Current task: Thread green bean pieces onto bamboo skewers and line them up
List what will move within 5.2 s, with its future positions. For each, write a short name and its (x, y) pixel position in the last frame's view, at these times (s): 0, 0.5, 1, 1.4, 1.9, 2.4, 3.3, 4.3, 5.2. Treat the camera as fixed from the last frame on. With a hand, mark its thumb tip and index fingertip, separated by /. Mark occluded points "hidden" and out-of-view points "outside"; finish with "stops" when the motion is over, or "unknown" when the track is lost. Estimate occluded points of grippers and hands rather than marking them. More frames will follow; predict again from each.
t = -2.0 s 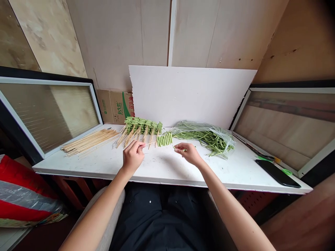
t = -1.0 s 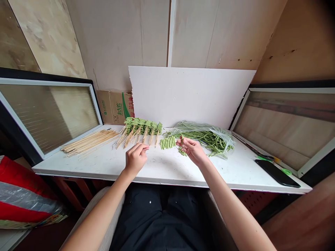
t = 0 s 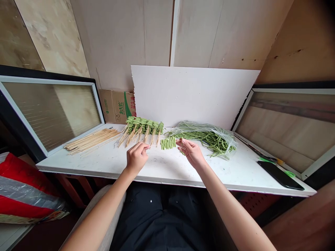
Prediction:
bamboo skewer threaded with green bean pieces: (165, 144) (165, 143) (165, 145) (165, 145) (167, 145) (166, 143) (161, 147) (159, 161) (162, 165)
short green bean piece: (181, 141) (181, 140) (181, 142) (181, 142) (178, 142) (177, 139) (170, 146) (167, 162) (170, 165)
left hand: (142, 148)/(149, 149) (142, 147)/(149, 148) (143, 150)/(149, 150) (143, 150)/(150, 150) (145, 150)/(152, 151) (145, 148)/(149, 149) (144, 150)/(146, 152) (142, 156)/(146, 159) (145, 158)/(147, 161)
right hand: (183, 139)/(180, 140) (182, 139)/(181, 140) (182, 140)/(180, 142) (181, 140)/(180, 143) (179, 141)/(178, 145) (177, 142)/(176, 144) (173, 146)/(173, 145) unknown

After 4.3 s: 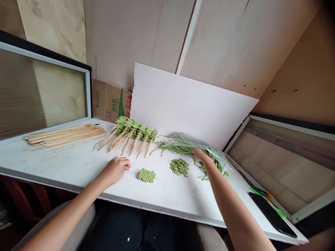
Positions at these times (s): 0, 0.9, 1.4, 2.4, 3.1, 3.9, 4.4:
long green bean: hidden hidden hidden (193, 132) (199, 135) (182, 128) (191, 137)
left hand: (125, 166)/(128, 171) (128, 169)/(130, 173) (126, 169)/(129, 174) (127, 168)/(129, 173) (126, 168)/(130, 173) (179, 142)/(174, 139) (190, 130)/(190, 135)

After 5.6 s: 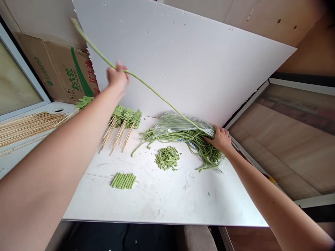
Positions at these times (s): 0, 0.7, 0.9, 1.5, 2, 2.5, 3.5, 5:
long green bean: (149, 88) (69, 52) (53, 36) outside hidden outside outside outside
left hand: (116, 57)/(124, 68) outside/(32, 32) outside/(12, 14) unknown
right hand: (204, 137)/(215, 125) (182, 140)/(181, 136) (178, 141)/(179, 142) (177, 135)/(181, 137) (166, 138)/(165, 139) (130, 182)/(135, 155) (117, 197)/(123, 188) (153, 176)/(154, 173)

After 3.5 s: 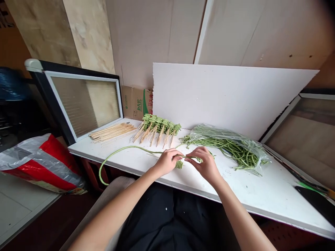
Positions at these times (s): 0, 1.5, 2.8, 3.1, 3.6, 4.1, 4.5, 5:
left hand: (182, 156)/(184, 157) (180, 159)/(182, 159) (178, 159)/(179, 157) (176, 158)/(179, 159) (178, 161)/(182, 165) (178, 159)/(180, 161) (179, 161)/(182, 164) (179, 161)/(181, 161)
right hand: (185, 159)/(185, 157) (195, 166)/(196, 165) (182, 158)/(182, 158) (180, 162)/(180, 160) (182, 161)/(182, 163) stops

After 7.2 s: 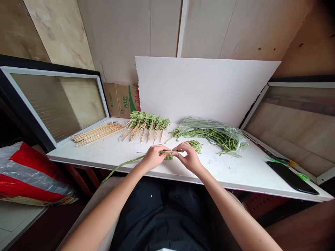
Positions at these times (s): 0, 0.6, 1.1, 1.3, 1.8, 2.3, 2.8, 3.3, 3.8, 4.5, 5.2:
long green bean: (131, 161) (129, 164) (129, 165) (127, 166) (128, 168) (128, 170) (165, 154) (165, 152) (137, 176) (164, 154) (164, 153)
short green bean piece: hidden (175, 154) (183, 146) (190, 150) (189, 159) stops
short green bean piece: hidden hidden hidden hidden hidden hidden hidden (179, 152) (192, 153) hidden hidden
left hand: (171, 153)/(172, 152) (172, 154)/(173, 160) (172, 149)/(173, 150) (168, 148)/(171, 146) (171, 152)/(173, 146) (171, 152)/(170, 151) (169, 153)/(174, 157) (173, 153)/(174, 155) (166, 147)/(167, 145) (173, 155)/(173, 143) (174, 153)/(173, 155)
right hand: (172, 153)/(173, 152) (173, 153)/(173, 154) (179, 147)/(179, 146) (184, 149)/(187, 150) (183, 147)/(182, 152) (178, 148)/(177, 148) (173, 152)/(173, 154) (174, 151)/(175, 152) (187, 152)/(189, 153) (172, 154)/(171, 153) (175, 153)/(172, 153)

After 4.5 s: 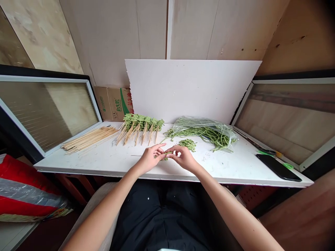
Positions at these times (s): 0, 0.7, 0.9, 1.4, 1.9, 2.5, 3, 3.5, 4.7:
long green bean: (158, 155) (158, 154) (159, 154) (138, 178) (139, 178) (139, 179) (157, 155) (139, 178) (141, 172)
short green bean piece: hidden hidden (171, 154) (188, 145) (186, 153) hidden hidden hidden (186, 155)
short green bean piece: hidden hidden hidden hidden hidden hidden hidden (172, 153) (194, 157)
left hand: (167, 155)/(167, 144) (168, 153)/(167, 155) (168, 154)/(167, 160) (165, 149)/(166, 149) (165, 151)/(166, 149) (169, 156)/(168, 148) (168, 154)/(168, 157) (167, 153)/(167, 160) (161, 148)/(163, 145)
right hand: (166, 154)/(165, 153) (168, 153)/(166, 153) (173, 152)/(167, 155) (179, 142)/(180, 143) (182, 154)/(185, 154) (165, 157)/(163, 155) (166, 155)/(165, 154) (168, 154)/(168, 153) (192, 153)/(193, 155)

